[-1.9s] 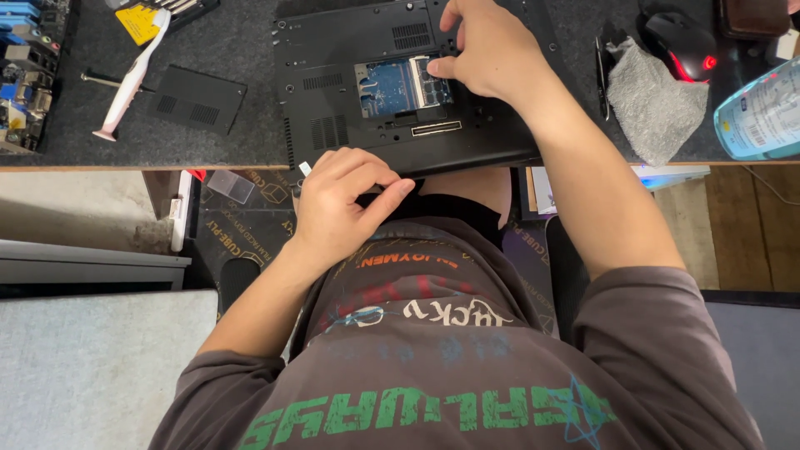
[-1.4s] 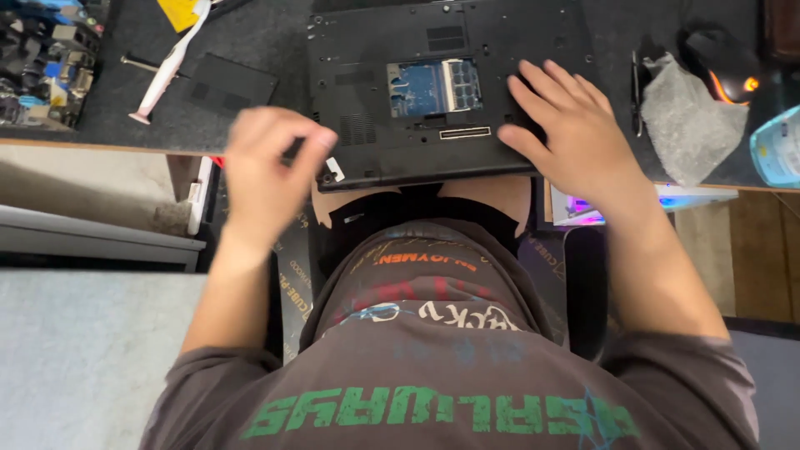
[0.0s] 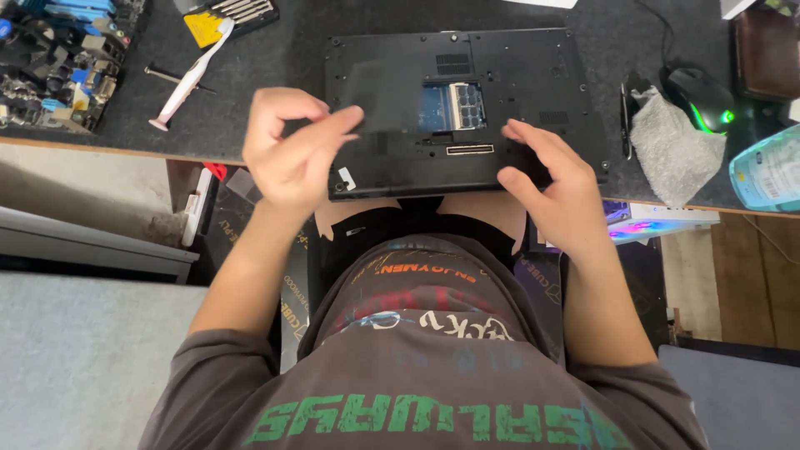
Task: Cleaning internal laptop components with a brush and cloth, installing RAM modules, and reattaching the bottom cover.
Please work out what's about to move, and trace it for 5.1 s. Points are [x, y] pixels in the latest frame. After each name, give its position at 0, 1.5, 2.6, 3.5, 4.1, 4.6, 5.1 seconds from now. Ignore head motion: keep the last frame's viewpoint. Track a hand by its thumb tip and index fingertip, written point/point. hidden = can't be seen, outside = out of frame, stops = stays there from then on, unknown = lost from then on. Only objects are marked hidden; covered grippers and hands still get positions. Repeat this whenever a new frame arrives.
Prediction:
black vented RAM cover panel: [381, 96] [462, 146] [454, 135] [450, 104] [449, 100] [483, 38] [415, 49]
left hand: [344, 121]/[355, 115] [414, 149]/[419, 129] [465, 191]/[454, 197] [402, 160]/[390, 135] [401, 161]/[387, 135] [437, 98]/[448, 59] [396, 42]/[429, 50]
right hand: [498, 173]/[512, 123] [506, 131]/[492, 100] [454, 214]/[472, 106] [481, 141]/[459, 73] [473, 133]/[458, 80] [465, 71]/[514, 2] [548, 90]/[582, 36]

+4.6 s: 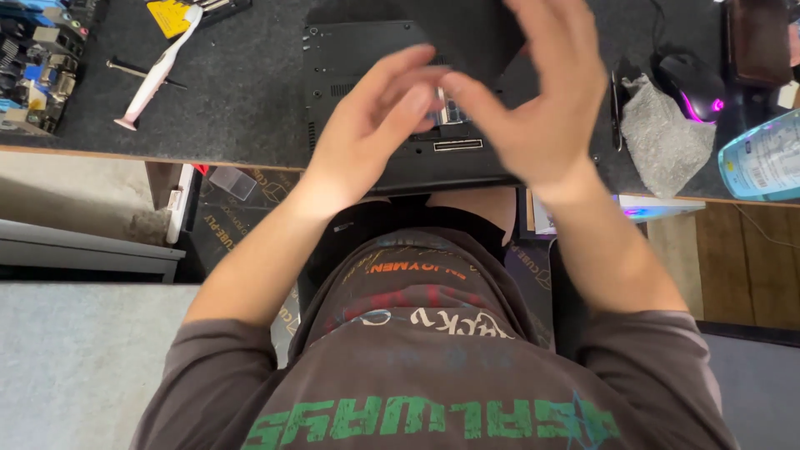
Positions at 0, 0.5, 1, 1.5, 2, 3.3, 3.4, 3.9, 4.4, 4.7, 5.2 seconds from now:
black vented RAM cover panel: [469, 31] [396, 41] [422, 77] [428, 87] [429, 93] [416, 102] [419, 104] [421, 99] stops
left hand: [421, 97]/[432, 54] [377, 35]/[412, 42] [420, 108]/[434, 29] [438, 117]/[437, 53] [440, 124]/[436, 64] [399, 203]/[388, 115] [396, 207]/[387, 113] [253, 63]/[234, 47] [221, 49]/[211, 41] [206, 40]/[207, 43] [263, 49]/[267, 59]
right hand: [450, 67]/outside [538, 83]/[572, 27] [520, 101]/[540, 53] [513, 105]/[521, 80] [512, 106]/[516, 90] [391, 171]/[393, 103] [386, 164]/[388, 97] [378, 145]/[383, 85] [404, 145]/[400, 95] [380, 165]/[393, 97] [437, 174]/[436, 124]

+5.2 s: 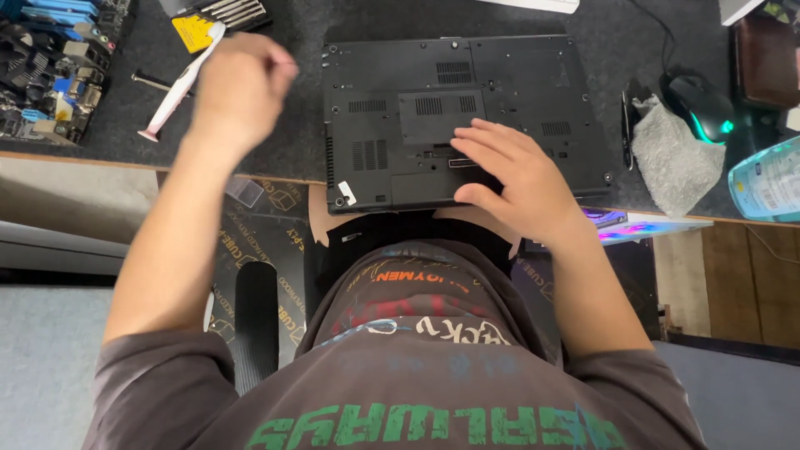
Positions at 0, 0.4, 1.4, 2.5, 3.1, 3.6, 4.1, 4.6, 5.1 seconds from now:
white and pink toothbrush: [182, 82] [182, 82] [182, 82] [182, 82] [182, 82] [209, 41] [226, 55] [244, 71] [244, 71]
metal precision screwdriver: [165, 86] [165, 86] [165, 86] [165, 86] hidden hidden hidden [412, 50] [437, 66]
left hand: [285, 66]/[289, 75] [399, 85]/[396, 92] [393, 118]/[394, 107] [391, 117]/[375, 87] [194, 98]/[190, 95] [188, 95]/[195, 85] unknown
right hand: [455, 190]/[455, 142] [452, 186]/[454, 143] [455, 183]/[457, 150] [629, 150]/[646, 148] [626, 133]/[632, 137] [529, 102]/[536, 102] [449, 101]/[448, 98] [449, 20]/[432, 35] [457, 26]/[447, 49]

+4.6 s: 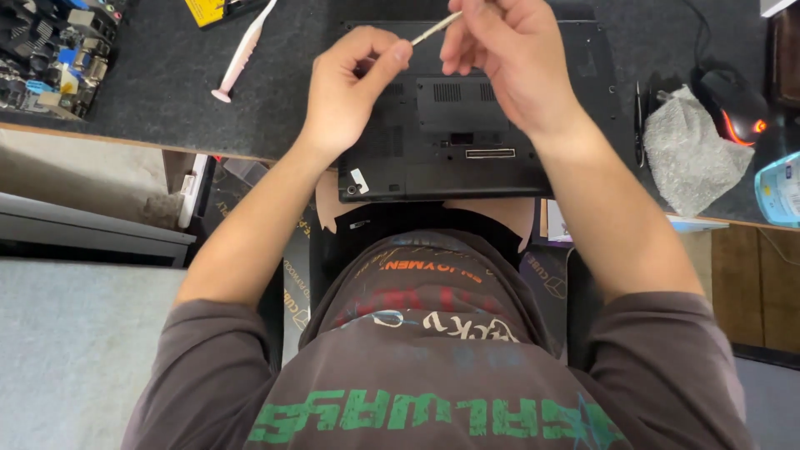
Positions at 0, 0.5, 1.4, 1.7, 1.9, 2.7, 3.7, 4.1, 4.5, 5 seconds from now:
metal precision screwdriver: [431, 31] [455, 50] [447, 56] [430, 64] [422, 51] hidden [417, 55] [350, 37] [298, 24] hidden
left hand: [405, 51]/[406, 67] [433, 119]/[417, 88] [433, 119]/[407, 96] [433, 117]/[405, 95] [433, 119]/[404, 96] [435, 115]/[404, 96] [422, 87]/[416, 58] outside/[263, 8] [275, 36]/[274, 37] [221, 3]/outside
right hand: outside/[452, 16] [478, 7]/[466, 32] [470, 6]/[455, 36] [430, 13]/[429, 44] [405, 38]/[436, 61] [410, 71]/[437, 66] [408, 36]/[439, 46] [435, 87]/[443, 17] [492, 121]/[489, 95] [495, 125]/[490, 114]

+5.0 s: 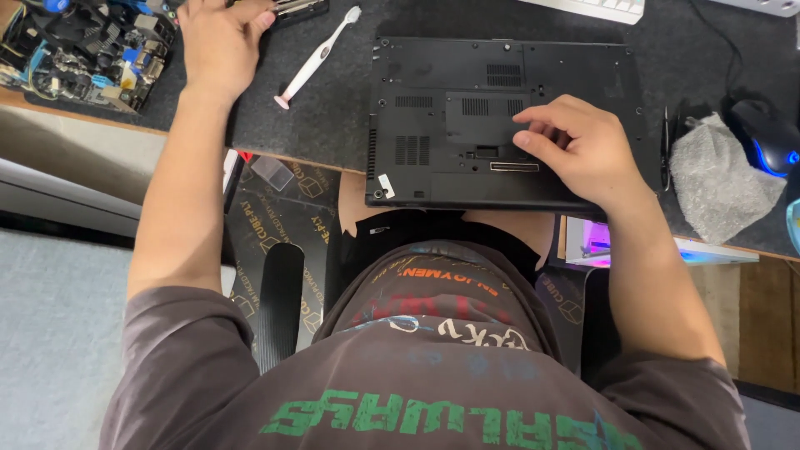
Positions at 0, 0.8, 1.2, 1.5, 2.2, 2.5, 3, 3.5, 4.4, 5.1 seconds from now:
metal precision screwdriver: hidden hidden hidden hidden hidden hidden hidden [409, 78] [634, 190] [606, 214]
left hand: [268, 12]/outside [279, 39]/[260, 23] [264, 23]/[259, 30] [248, 6]/[254, 8] [238, 3]/[236, 4] [250, 4]/[249, 2] outside [368, 91]/[367, 96] [502, 249]/[517, 189] [464, 209]/[478, 162]
right hand: [521, 137]/[516, 126] [561, 431]/[506, 441] [597, 429]/[559, 392] [591, 439]/[545, 385] [587, 185]/[585, 178] [629, 168]/[626, 165] [634, 164]/[631, 158] [588, 193]/[623, 156] [660, 200]/[631, 193] [619, 206]/[602, 215]

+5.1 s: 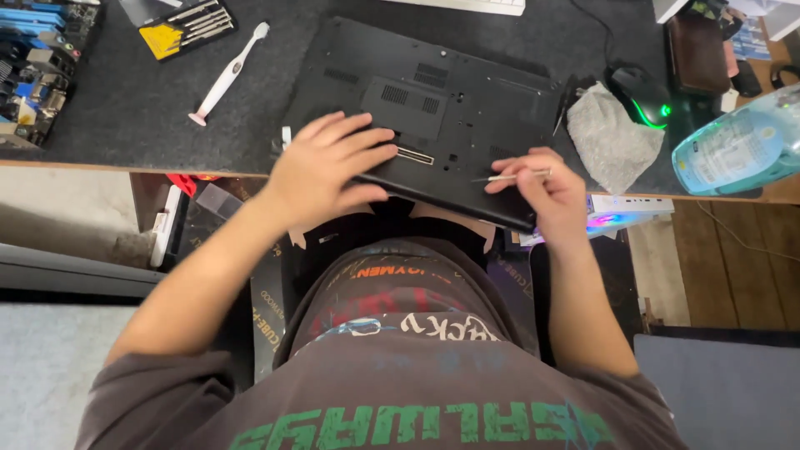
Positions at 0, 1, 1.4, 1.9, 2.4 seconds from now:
metal precision screwdriver: [512, 176] [486, 101] [455, 126] [442, 126] [432, 128]
left hand: [388, 193]/[393, 147] [377, 29]/[370, 40] [433, 252]/[422, 175] [396, 252]/[396, 195] [392, 248]/[383, 194]
right hand: [521, 166]/[510, 178] [480, 95]/[478, 105] [450, 121]/[450, 132] [436, 119]/[432, 133] [424, 127]/[424, 137]

